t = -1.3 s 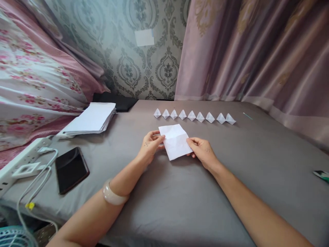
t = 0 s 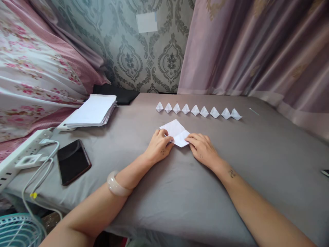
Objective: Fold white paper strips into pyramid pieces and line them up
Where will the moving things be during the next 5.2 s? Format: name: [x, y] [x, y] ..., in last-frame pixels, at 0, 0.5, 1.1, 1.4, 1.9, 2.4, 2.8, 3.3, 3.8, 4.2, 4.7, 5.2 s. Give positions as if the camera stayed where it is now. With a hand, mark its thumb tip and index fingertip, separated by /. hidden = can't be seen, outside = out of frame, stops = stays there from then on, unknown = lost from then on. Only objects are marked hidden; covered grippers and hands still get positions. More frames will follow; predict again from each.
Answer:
left hand: [173, 144]/[174, 141] [170, 141]/[171, 143] [171, 139]/[169, 142] [171, 139]/[168, 142] [168, 139]/[168, 137] [169, 141]/[180, 140] [169, 139]/[173, 132] [165, 134]/[161, 125] [161, 143]/[161, 141] [160, 145]/[168, 135] [168, 144]/[173, 145] [172, 139]/[170, 139]
right hand: [191, 143]/[183, 141] [186, 139]/[186, 145] [186, 137]/[190, 142] [186, 137]/[190, 142] [185, 138]/[191, 142] [186, 141]/[180, 138] [170, 151]/[175, 140] [173, 148]/[175, 140] [179, 139]/[176, 139] [179, 140]/[173, 134] [180, 143]/[173, 143] [187, 149]/[174, 147]

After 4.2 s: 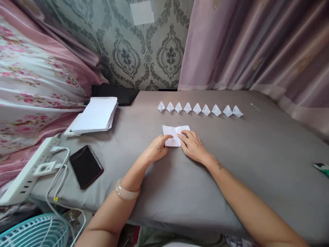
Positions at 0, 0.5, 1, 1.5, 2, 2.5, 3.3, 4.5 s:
left hand: [165, 147]/[172, 136] [173, 146]/[178, 146] [176, 141]/[175, 140] [175, 140]/[172, 140] [173, 138]/[170, 137] [170, 136]/[168, 134] [161, 129]/[161, 129] [178, 144]/[178, 144]
right hand: [183, 141]/[177, 135] [184, 144]/[177, 144] [191, 150]/[179, 149] [192, 149]/[180, 147] [191, 148]/[178, 148] [188, 146]/[179, 148] [188, 146]/[179, 149] [186, 130]/[179, 126]

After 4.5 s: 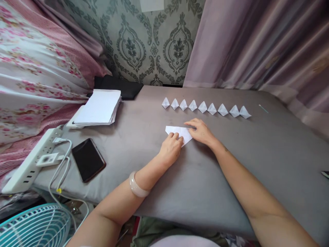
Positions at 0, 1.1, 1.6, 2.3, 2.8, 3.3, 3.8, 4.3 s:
left hand: [183, 143]/[182, 143] [172, 136]/[175, 133] [169, 131]/[172, 131] [170, 132]/[171, 132] [169, 133]/[171, 134] [166, 136]/[170, 137] [176, 141]/[176, 134] [179, 138]/[172, 138]
right hand: [192, 129]/[184, 125] [184, 135]/[178, 133] [187, 134]/[183, 132] [194, 135]/[188, 135] [196, 138]/[188, 136] [191, 139]/[186, 134] [180, 141]/[180, 133] [192, 138]/[192, 139]

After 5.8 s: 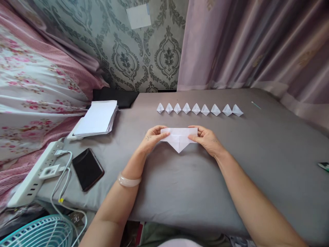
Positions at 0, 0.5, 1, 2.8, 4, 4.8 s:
left hand: [169, 132]/[168, 130] [170, 135]/[169, 136] [169, 139]/[170, 141] [166, 138]/[164, 140] [174, 147]/[174, 142] [172, 147]/[172, 145]
right hand: [189, 136]/[188, 128] [191, 136]/[191, 136] [192, 139]/[187, 141] [192, 136]/[194, 140] [177, 146]/[175, 136] [183, 144]/[184, 136]

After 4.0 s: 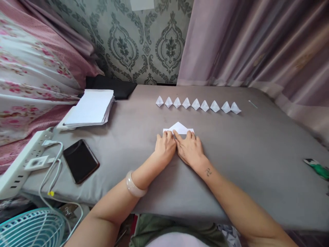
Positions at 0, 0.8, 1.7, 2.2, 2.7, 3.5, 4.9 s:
white paper sheet: [178, 129] [178, 129] [182, 129] [187, 128] [193, 133] [179, 131] [164, 131]
left hand: [173, 141]/[173, 136] [171, 141]/[171, 139] [176, 134]/[174, 131] [176, 128]/[176, 131] [189, 136]/[188, 136] [173, 123]/[175, 122] [164, 118]/[164, 114]
right hand: [177, 140]/[175, 130] [183, 139]/[184, 131] [198, 135]/[188, 125] [197, 127]/[196, 119] [195, 126]/[195, 120] [179, 128]/[185, 119] [168, 120]/[163, 116]

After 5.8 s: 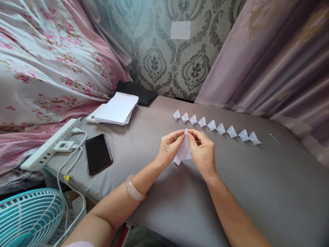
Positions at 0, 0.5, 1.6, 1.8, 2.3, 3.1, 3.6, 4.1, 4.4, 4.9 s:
white paper sheet: [184, 148] [183, 150] [184, 149] [184, 149] [182, 148] [178, 149] [185, 151] [182, 155] stops
left hand: [187, 136]/[187, 132] [185, 134]/[187, 134] [184, 133]/[185, 134] [184, 133]/[183, 134] [182, 132]/[181, 134] [182, 131]/[182, 131] [184, 134]/[183, 134] [185, 134]/[182, 136] [185, 134]/[181, 137] [184, 138]/[181, 139]
right hand: [190, 134]/[186, 132] [188, 135]/[184, 135] [181, 138]/[185, 132] [181, 138]/[184, 132] [180, 138]/[180, 130] [187, 145]/[180, 129] [188, 134]/[183, 135] [184, 137]/[181, 138] [182, 138]/[180, 139] [181, 141]/[181, 144]

